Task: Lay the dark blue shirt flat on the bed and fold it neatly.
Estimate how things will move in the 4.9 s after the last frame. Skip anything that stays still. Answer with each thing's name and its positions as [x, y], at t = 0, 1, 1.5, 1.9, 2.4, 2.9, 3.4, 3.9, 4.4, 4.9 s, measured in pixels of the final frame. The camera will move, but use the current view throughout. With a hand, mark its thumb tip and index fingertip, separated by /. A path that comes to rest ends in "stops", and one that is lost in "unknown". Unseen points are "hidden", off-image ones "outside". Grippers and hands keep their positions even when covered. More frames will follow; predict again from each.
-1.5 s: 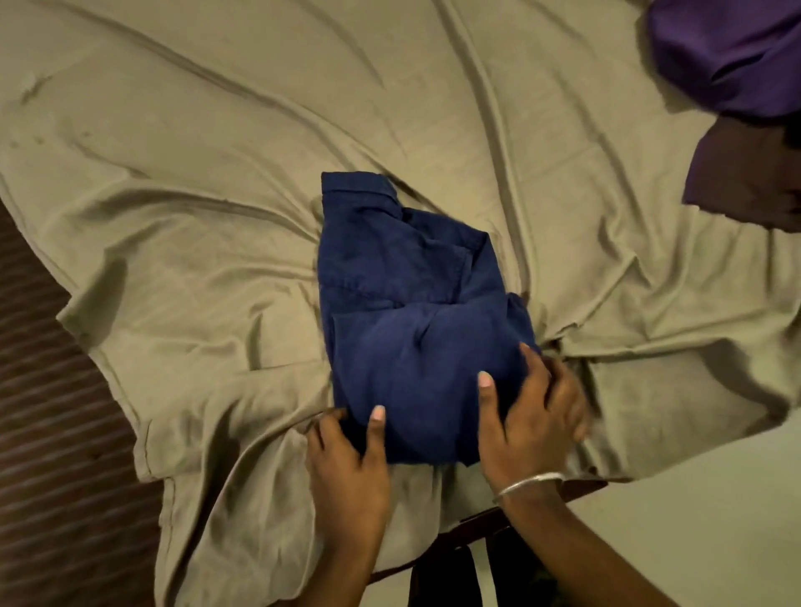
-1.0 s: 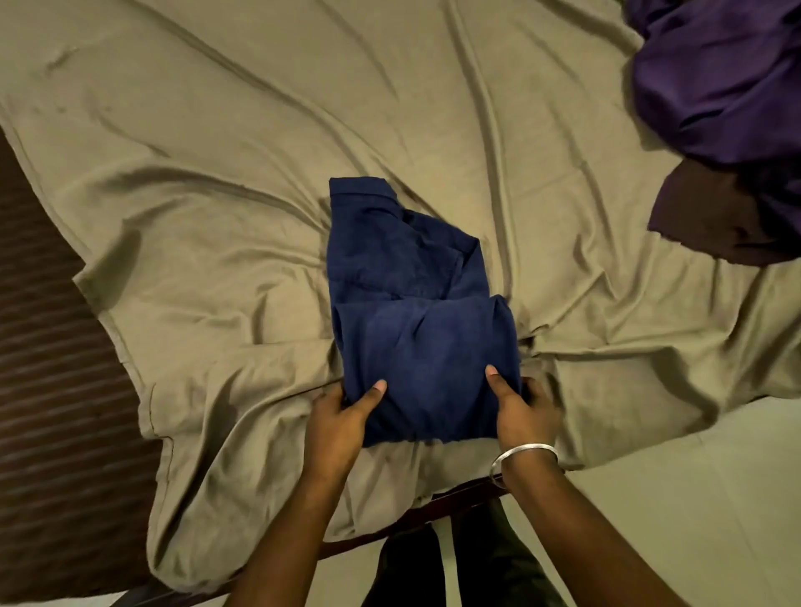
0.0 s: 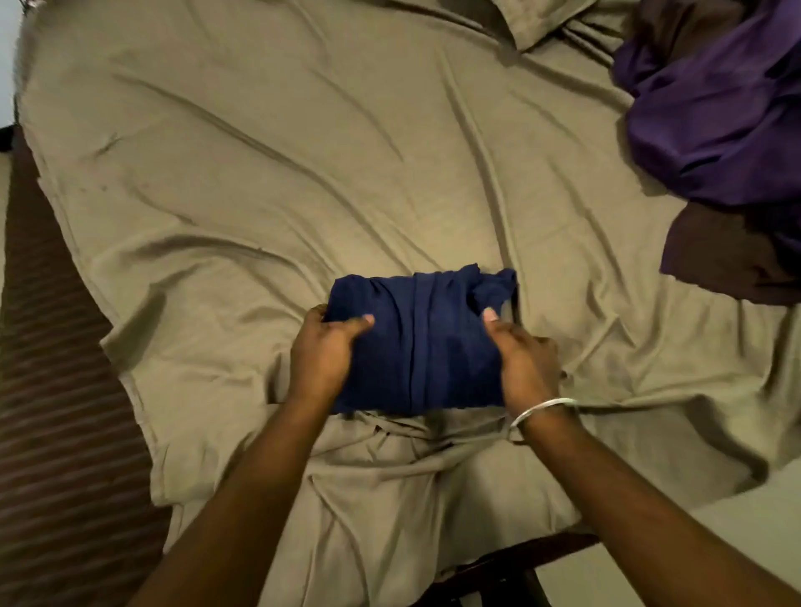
dark blue shirt: [419, 343] [411, 393] [413, 388] [413, 387] [418, 393] [416, 395] [421, 386] [434, 380] [429, 378] [279, 387]
left hand: [369, 309]/[349, 313] [371, 335]/[370, 313] [370, 334]/[363, 320] [374, 333]/[363, 319] [375, 335]/[366, 318] [328, 361]/[312, 339] [337, 349]/[325, 360] [310, 333]/[304, 333] [356, 364]/[347, 363] [224, 373]/[213, 358]
right hand: [483, 307]/[479, 328] [438, 335]/[456, 347] [476, 306]/[495, 314] [462, 353]/[480, 357] [516, 456]/[514, 452] [488, 401]/[492, 399] [455, 335]/[487, 320] [495, 317]/[492, 321] [456, 350]/[479, 332] [362, 339]/[395, 305]

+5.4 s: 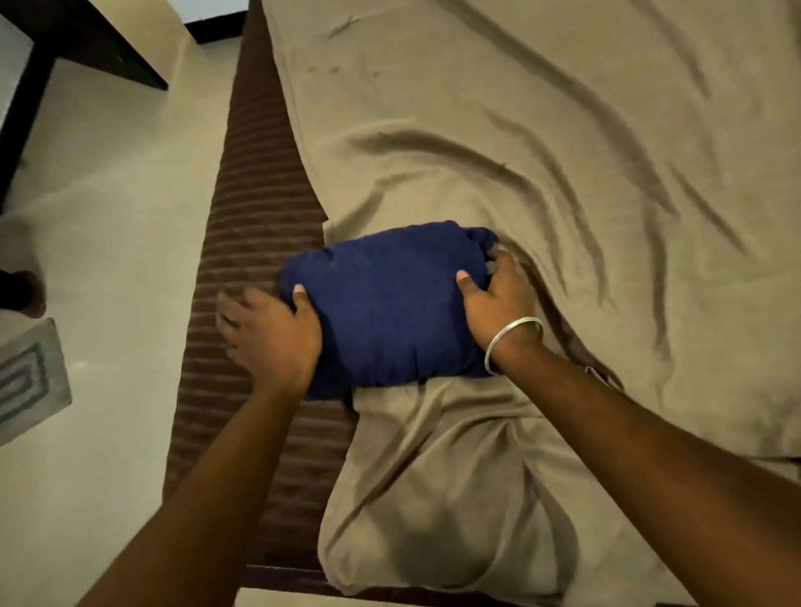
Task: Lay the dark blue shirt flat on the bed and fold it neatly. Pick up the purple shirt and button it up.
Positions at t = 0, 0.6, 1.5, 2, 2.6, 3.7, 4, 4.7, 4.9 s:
dark blue shirt: [390, 308] [391, 307] [696, 236] hidden hidden hidden hidden hidden hidden
left hand: [298, 284]/[251, 290] [360, 278]/[332, 245] outside outside outside outside outside outside outside
right hand: [465, 271]/[484, 255] [435, 378]/[455, 249] outside outside outside outside outside outside outside

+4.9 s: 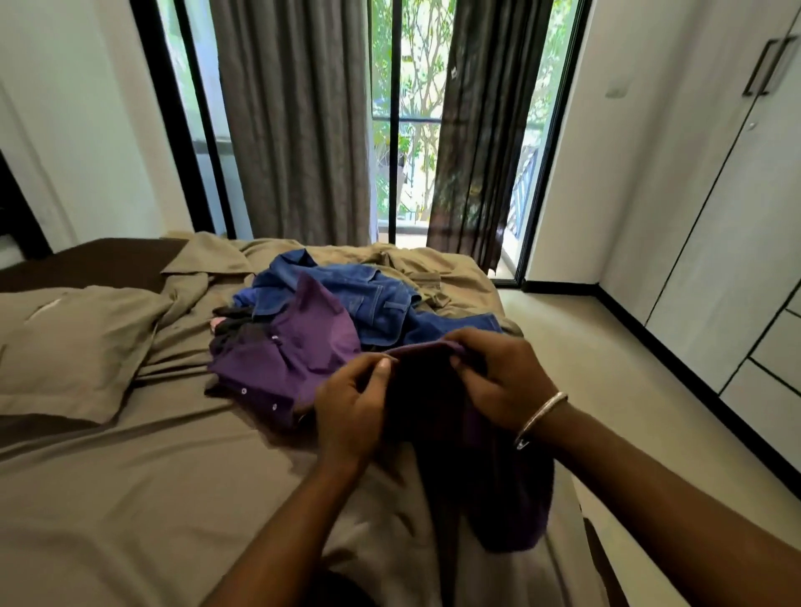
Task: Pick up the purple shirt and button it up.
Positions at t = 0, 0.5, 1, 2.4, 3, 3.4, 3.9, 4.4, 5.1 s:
purple button-up shirt: [407, 388] [452, 323] [497, 261] [560, 306] [467, 421] [467, 425] [475, 440] [471, 454] [471, 463]
left hand: [393, 363]/[403, 359] [359, 297]/[364, 297] [344, 38]/[407, 79] [585, 61]/[532, 49] [430, 292]/[404, 248] [450, 411]/[441, 405] [394, 454]/[380, 431] [395, 448]/[404, 443] [388, 451]/[380, 438]
right hand: [450, 359]/[434, 343] [490, 124]/[493, 135] [630, 99]/[595, 124] [574, 61]/[591, 69] [436, 382]/[446, 353] [440, 399]/[446, 378] [435, 515]/[454, 494] [427, 502]/[434, 505] [439, 532]/[457, 487]

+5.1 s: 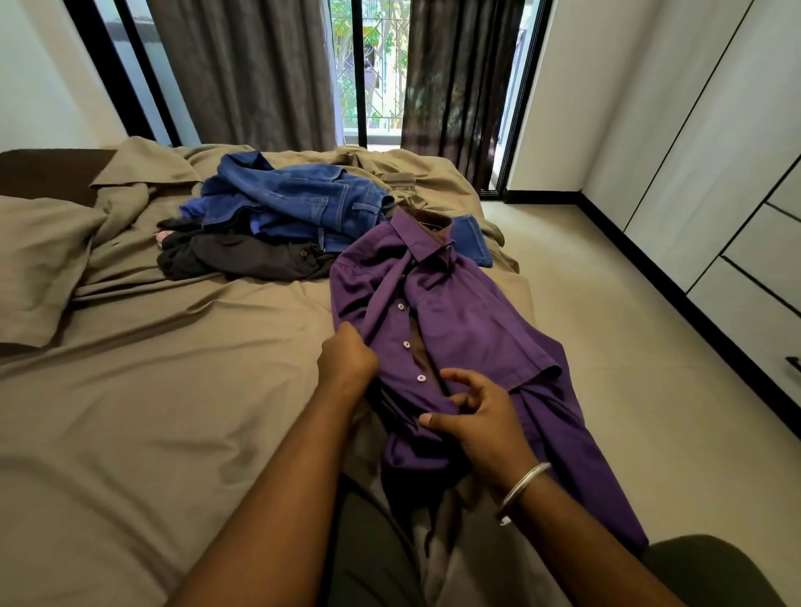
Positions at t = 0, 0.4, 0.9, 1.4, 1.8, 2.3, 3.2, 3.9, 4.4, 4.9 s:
purple button-up shirt: [451, 357] [457, 369] [465, 372] [460, 383] [457, 386] [458, 371] [462, 361] [467, 376] [470, 390] [463, 391]
left hand: [364, 355]/[355, 343] [361, 348]/[350, 338] [361, 340]/[350, 327] [368, 349]/[348, 316] [435, 360]/[433, 355] [456, 318]/[445, 326] [480, 342]/[468, 369] [467, 348]/[457, 355] [452, 361]/[444, 361] [422, 469]/[451, 412]
right hand: [418, 424]/[436, 382] [435, 433]/[451, 432] [473, 444]/[470, 458] [442, 508]/[466, 471] [488, 402]/[501, 398] [483, 415]/[492, 387] [535, 412]/[537, 424] [527, 488]/[514, 452] [496, 516]/[496, 484] [449, 529]/[470, 470]

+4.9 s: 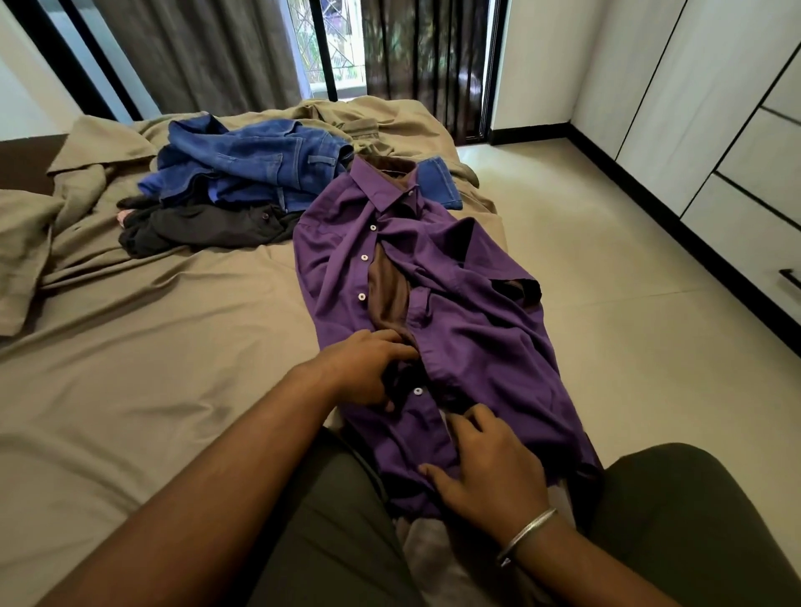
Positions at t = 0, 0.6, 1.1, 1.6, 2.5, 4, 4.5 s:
purple button-up shirt: [425, 332] [429, 331] [429, 331] [433, 329] [438, 321] stops
left hand: [391, 409]/[419, 354] [412, 358]/[411, 358] [405, 342]/[395, 359] [432, 376]/[407, 390] [415, 356]/[409, 356] [444, 383]/[440, 401] [444, 380]/[438, 398]
right hand: [415, 458]/[436, 405] [442, 473]/[446, 442] [483, 395]/[490, 396] [435, 402]/[444, 383] [452, 377]/[451, 373] [452, 385]/[449, 377] [453, 384]/[454, 385]

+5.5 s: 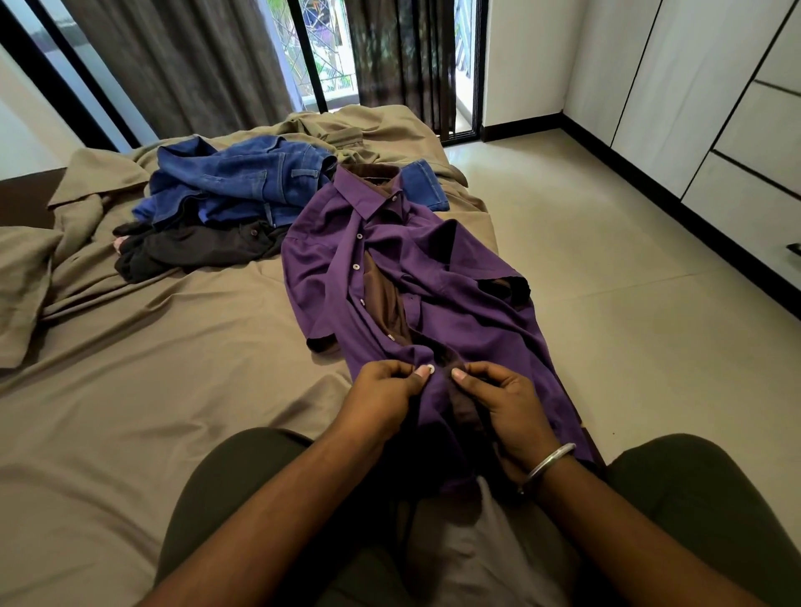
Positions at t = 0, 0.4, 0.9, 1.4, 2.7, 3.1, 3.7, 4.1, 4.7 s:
left hand: [428, 368]/[432, 385] [410, 367]/[419, 358] [408, 354]/[412, 337] [378, 341]/[381, 350] [443, 372]/[441, 377] [440, 372]/[441, 378] [436, 377]/[445, 390] [440, 375]/[449, 390] [427, 383]/[438, 391]
right hand: [454, 374]/[447, 369] [467, 370]/[471, 352] [426, 437]/[423, 407] [452, 415]/[444, 420] [452, 369]/[452, 360] [449, 378]/[444, 369] [446, 383]/[442, 374] [447, 384]/[446, 379] [438, 392]/[439, 381]

